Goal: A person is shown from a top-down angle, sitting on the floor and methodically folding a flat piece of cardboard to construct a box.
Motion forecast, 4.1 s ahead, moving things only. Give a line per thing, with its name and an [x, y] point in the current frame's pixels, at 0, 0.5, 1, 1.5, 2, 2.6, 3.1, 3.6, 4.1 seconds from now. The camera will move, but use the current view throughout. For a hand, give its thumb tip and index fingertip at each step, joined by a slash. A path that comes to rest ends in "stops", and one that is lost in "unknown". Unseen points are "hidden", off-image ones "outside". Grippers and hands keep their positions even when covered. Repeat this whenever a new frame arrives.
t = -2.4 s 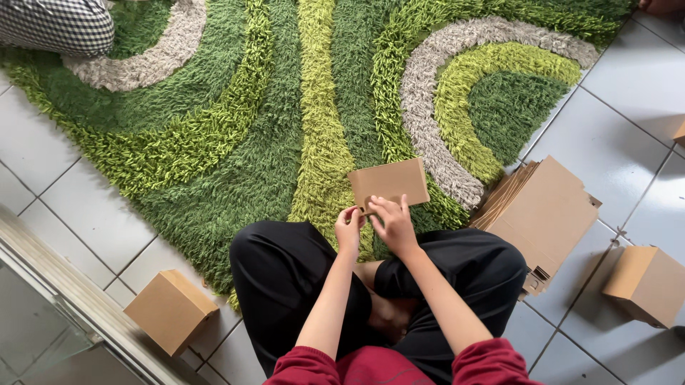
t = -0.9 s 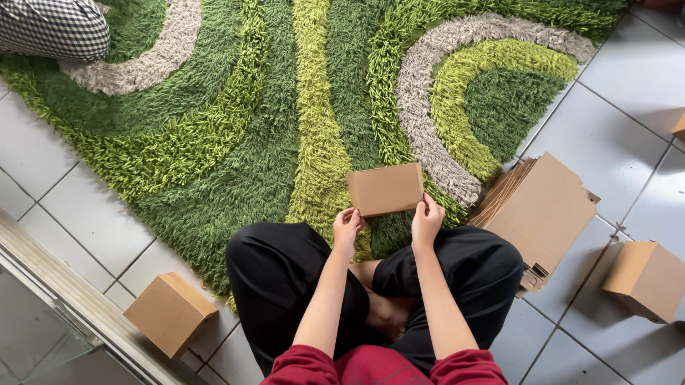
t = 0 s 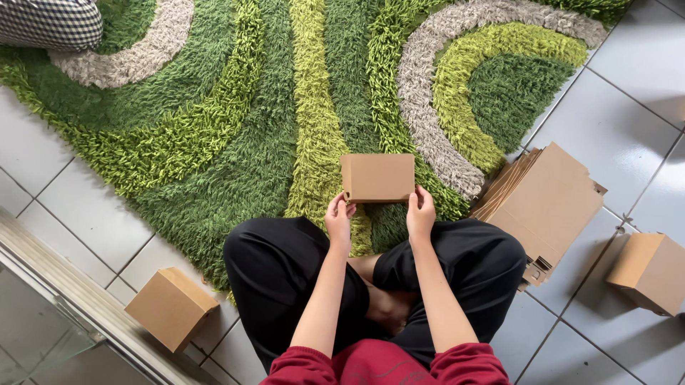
left hand: [341, 203]/[344, 193] [358, 198]/[358, 194] [357, 198]/[354, 196] [359, 201]/[356, 198] [363, 203]/[365, 199] [367, 205]/[366, 202] [365, 201]/[365, 197] [347, 211]/[350, 207] [347, 210]/[350, 207]
right hand: [412, 194]/[418, 187] [415, 193]/[422, 189] [412, 193]/[421, 187] [369, 211]/[360, 198] [373, 214]/[364, 200] [366, 212]/[363, 202] [368, 211]/[364, 200] [350, 215]/[354, 214] [351, 214]/[355, 219]

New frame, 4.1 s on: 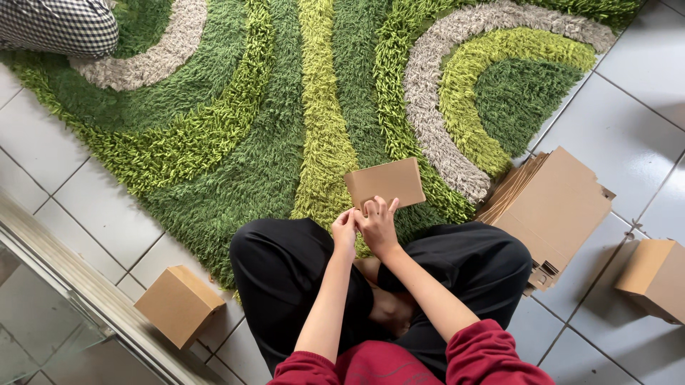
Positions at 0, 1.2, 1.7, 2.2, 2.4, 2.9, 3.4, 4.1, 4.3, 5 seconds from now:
left hand: [353, 211]/[356, 207] [378, 195]/[365, 188] [375, 194]/[366, 179] [376, 192]/[364, 181] [365, 190]/[359, 184] [356, 213]/[360, 207] [358, 211]/[360, 204] [361, 202]/[359, 203] stops
right hand: [357, 214]/[361, 218] [424, 186]/[432, 179] [421, 185]/[428, 178] [422, 185]/[429, 180] [439, 191]/[437, 181] [436, 204]/[440, 187] [432, 202]/[433, 188] [426, 199]/[429, 188] [423, 201]/[427, 192] [425, 195]/[424, 189]

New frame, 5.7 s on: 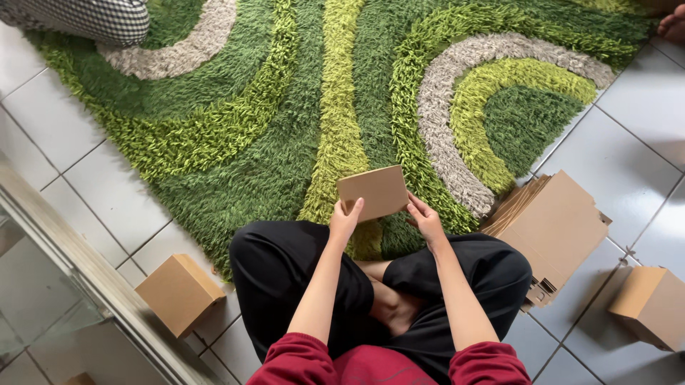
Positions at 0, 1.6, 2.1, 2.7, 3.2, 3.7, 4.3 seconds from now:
small folded brown cardboard box: [372, 192] [153, 300] [153, 300] [153, 300] [153, 300] hidden hidden
left hand: [366, 199]/[346, 199] [211, 319]/[209, 334] [259, 293]/[254, 292] [305, 267]/[300, 256] [343, 241]/[336, 225] [330, 251]/[343, 247] [264, 233]/[275, 229]

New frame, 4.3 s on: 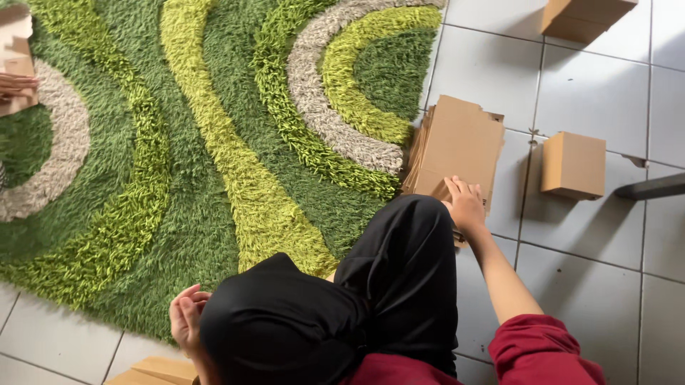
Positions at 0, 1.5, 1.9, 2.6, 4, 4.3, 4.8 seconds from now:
flat cardboard box blank with scalloped flap: [460, 153] [470, 159] [472, 149] [391, 154] [267, 157] [297, 180] [300, 178]
left hand: [182, 299]/[195, 289] [416, 182]/[418, 183] [446, 189]/[435, 183] [381, 173]/[372, 164] [300, 206]/[267, 181] [322, 228]/[308, 217] [316, 217]/[303, 213]
right hand: [444, 201]/[447, 179] [453, 182]/[457, 180] [465, 177]/[475, 184] [430, 209]/[434, 196] [347, 182]/[346, 186] [342, 189]/[348, 187] [328, 216]/[333, 204]

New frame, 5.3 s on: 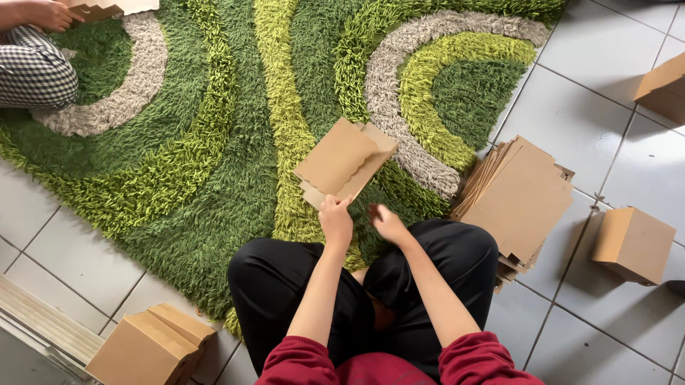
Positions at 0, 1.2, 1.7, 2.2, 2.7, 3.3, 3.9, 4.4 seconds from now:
flat cardboard box blank with scalloped flap: [345, 164] [353, 180] [357, 187] [360, 188] [367, 188] [368, 190] [269, 108] [335, 174]
left hand: [341, 209]/[350, 199] [351, 222]/[361, 219] [372, 232]/[374, 217] [351, 214]/[336, 200] [364, 203]/[322, 194] [334, 212]/[330, 191] [262, 165]/[260, 138] [357, 245]/[372, 219]
right hand: [367, 219]/[370, 204] [401, 203]/[409, 190] [385, 204]/[403, 202] [392, 204]/[399, 190] [399, 196]/[406, 179] [397, 197]/[400, 182] [412, 190]/[415, 187] [417, 192]/[419, 190]

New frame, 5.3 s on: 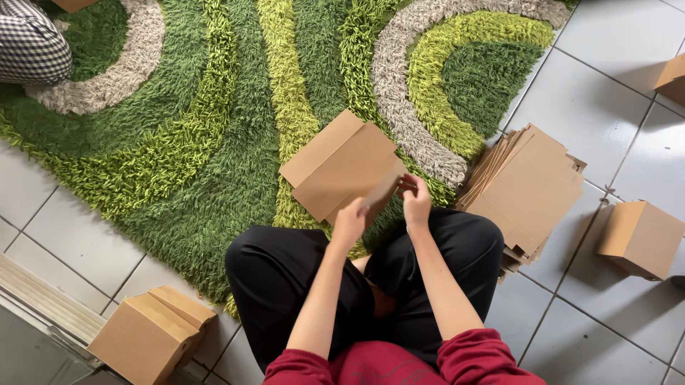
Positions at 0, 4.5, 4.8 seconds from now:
left hand: [367, 208]/[369, 200] [370, 225]/[370, 197] [370, 225]/[370, 196]

